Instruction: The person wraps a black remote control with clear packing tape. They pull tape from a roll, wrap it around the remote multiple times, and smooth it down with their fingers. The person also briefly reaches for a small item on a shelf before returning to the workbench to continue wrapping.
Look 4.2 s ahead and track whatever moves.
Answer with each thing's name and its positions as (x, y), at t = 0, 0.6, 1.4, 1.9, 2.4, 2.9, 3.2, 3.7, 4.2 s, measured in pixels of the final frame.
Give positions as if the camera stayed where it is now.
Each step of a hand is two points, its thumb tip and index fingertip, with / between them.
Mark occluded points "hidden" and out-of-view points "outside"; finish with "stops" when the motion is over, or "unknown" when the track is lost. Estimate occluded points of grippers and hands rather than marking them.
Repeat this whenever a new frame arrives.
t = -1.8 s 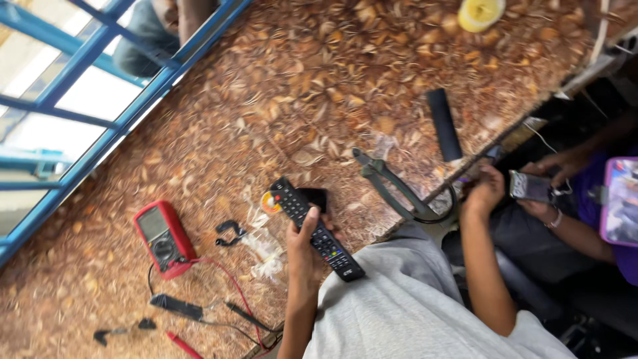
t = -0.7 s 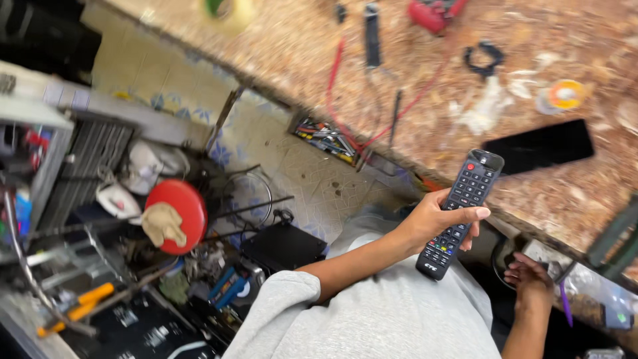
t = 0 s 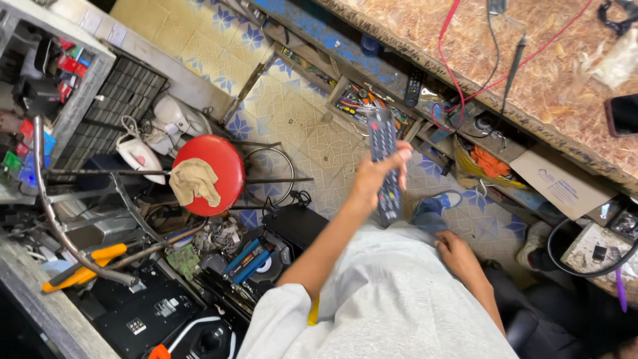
black remote control: (385, 167) outside outside outside outside outside outside outside outside
left hand: (413, 159)/(411, 153) outside outside outside outside outside outside outside outside
right hand: (440, 249)/(435, 240) (499, 257)/(494, 255) outside outside outside outside outside outside outside

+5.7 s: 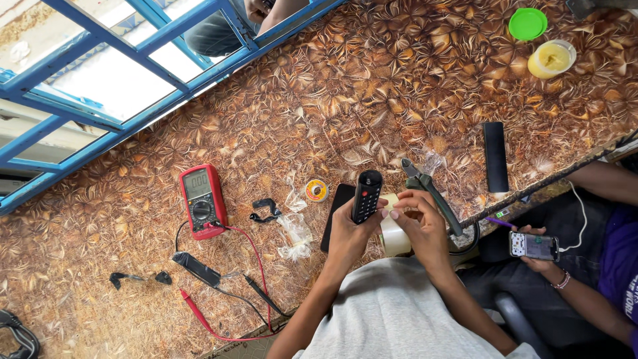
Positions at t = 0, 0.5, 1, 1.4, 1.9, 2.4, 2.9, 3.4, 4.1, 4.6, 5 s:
black remote control: (365, 199) (343, 226) (339, 234) (340, 233) (346, 226) (379, 217) (388, 223) (369, 241) (370, 252) (383, 256) (415, 249)
roll of clear packing tape: (396, 225) (391, 227) (395, 236) (416, 255) (423, 264) (414, 270) (427, 268) (446, 273) (455, 289) (459, 286) (458, 284)
left hand: (388, 219)/(384, 213) (323, 198)/(352, 198) (321, 207)/(343, 182) (314, 200)/(347, 192) (326, 199)/(345, 191) (367, 224)/(384, 221) (386, 239)/(398, 213) (414, 257)/(412, 209) (429, 277)/(426, 223) (433, 275)/(427, 222) (428, 273)/(428, 234)
right hand: (393, 215)/(396, 211) (389, 220)/(393, 222) (390, 226)/(393, 227) (417, 229)/(417, 230) (412, 227)/(411, 231) (400, 222)/(401, 228) (407, 221)/(408, 229) (422, 225)/(423, 233) (428, 244)/(418, 235) (430, 240)/(426, 232) (431, 238)/(425, 231)

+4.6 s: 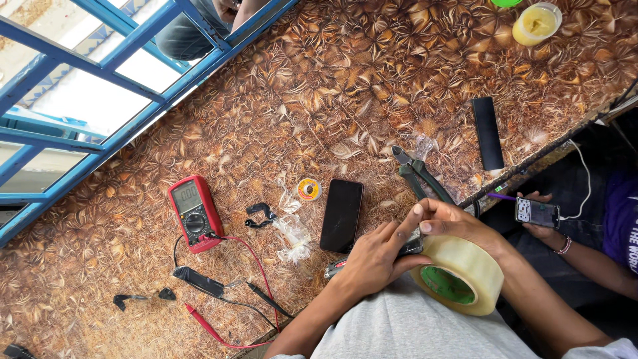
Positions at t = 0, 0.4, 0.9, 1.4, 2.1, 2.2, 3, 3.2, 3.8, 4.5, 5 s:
black remote control: (377, 255) (409, 243) (401, 237) (360, 224) (364, 225) (364, 223) (399, 236) (402, 242) (394, 245) (387, 259) (384, 224)
roll of clear packing tape: (458, 275) (456, 274) (445, 270) (428, 264) (440, 274) (436, 271) (452, 285) (460, 289) (456, 288) stops
left hand: (429, 268)/(418, 215) (425, 266)/(421, 227) (415, 256)/(409, 223) (353, 222)/(352, 198) (358, 227)/(356, 195) (352, 226)/(353, 188) (406, 265)/(407, 215) (412, 270)/(416, 224) (421, 247)/(415, 247) (409, 252)/(408, 254) (383, 243)/(405, 210)
right hand: (424, 232)/(419, 224) (424, 230)/(419, 222) (421, 211)/(412, 209) (432, 234)/(402, 212) (413, 235)/(409, 220) (412, 237)/(414, 223) (419, 226)/(431, 221) (423, 230)/(436, 222) (433, 227)/(444, 218) (419, 258)/(414, 262) (430, 242)/(432, 254)

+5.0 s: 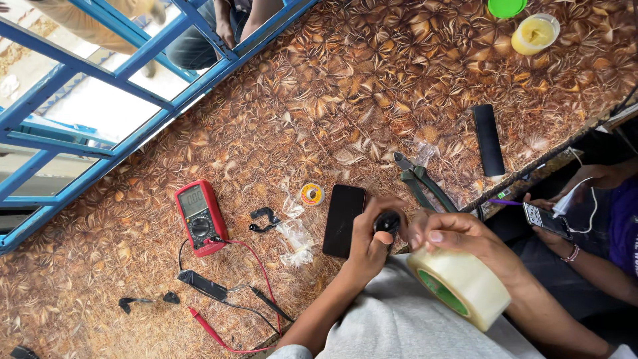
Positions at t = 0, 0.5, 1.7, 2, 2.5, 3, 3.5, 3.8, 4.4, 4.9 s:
black remote control: (387, 225) (401, 232) (408, 239) (408, 238) (406, 241) (400, 240) (394, 233) (390, 232) (356, 210) (348, 212)
roll of clear packing tape: (458, 287) (458, 286) (462, 290) (460, 290) (459, 290) (460, 290) (450, 286) (446, 283) (405, 247) (398, 251)
left hand: (385, 243)/(407, 212) (382, 238)/(421, 201) (406, 268)/(415, 217) (408, 261)/(417, 217) (405, 261)/(419, 228) (416, 260)/(413, 223) (395, 246)/(399, 225) (388, 247)/(394, 223) (345, 221)/(358, 206) (331, 213)/(346, 200)
right hand: (432, 244)/(434, 256) (428, 244)/(428, 252) (421, 239)/(427, 249) (420, 241)/(424, 248) (420, 240)/(420, 243) (417, 240)/(427, 248) (412, 236)/(412, 246) (417, 231)/(421, 240) (461, 257)/(402, 247) (422, 284)/(401, 270)

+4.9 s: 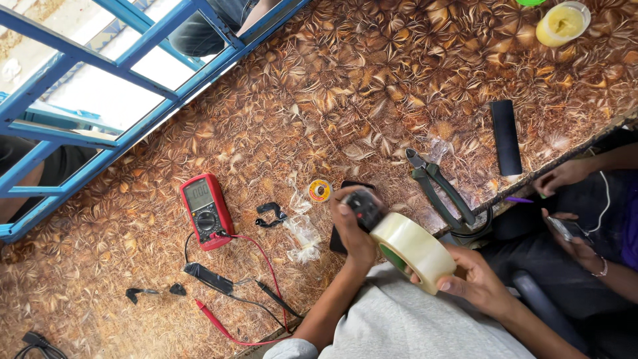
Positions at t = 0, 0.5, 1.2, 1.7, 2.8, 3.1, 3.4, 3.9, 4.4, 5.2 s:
black remote control: (363, 211) (330, 193) (331, 191) (331, 190) (339, 205) (347, 200) (362, 189) (364, 180) (359, 182) (370, 178)
roll of clear packing tape: (413, 252) (438, 259) (429, 254) (427, 255) (424, 264) (414, 252) (415, 258) (412, 255) (409, 255) (409, 249)
left hand: (345, 213)/(360, 199) (264, 174)/(287, 156) (259, 172)/(296, 153) (256, 172)/(294, 154) (262, 181)/(300, 164) (276, 170)/(303, 143) (303, 157)/(333, 132) (327, 143)/(340, 118) (355, 140)/(343, 123) (360, 180)/(370, 171)
right hand: (438, 289)/(415, 271) (450, 274)/(445, 280) (441, 267)/(438, 273) (439, 268)/(436, 273) (435, 259)/(420, 240) (409, 252)/(396, 219) (389, 228)/(373, 219) (388, 216)/(376, 211) (385, 216)/(375, 212) (402, 184)/(390, 190)

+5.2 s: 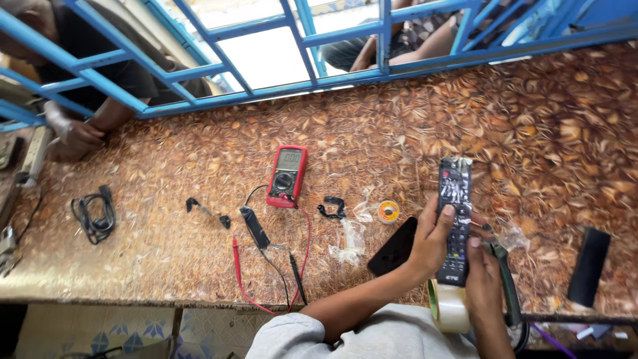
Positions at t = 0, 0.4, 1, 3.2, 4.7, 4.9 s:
black remote control: (454, 222) (465, 223) (453, 225) (370, 272) (174, 324) (179, 316)
roll of clear packing tape: (450, 306) (448, 300) (447, 294) (446, 244) (180, 327) (193, 327)
left hand: (454, 214)/(462, 214) (462, 215)/(468, 209) (447, 194)/(460, 209) (381, 292)/(391, 286) (143, 305)/(180, 284) (151, 299)/(185, 279)
right hand: (476, 245)/(457, 247) (484, 223)/(473, 219) (474, 224)/(459, 227) (438, 298)/(440, 288) outside/(191, 344) outside/(207, 335)

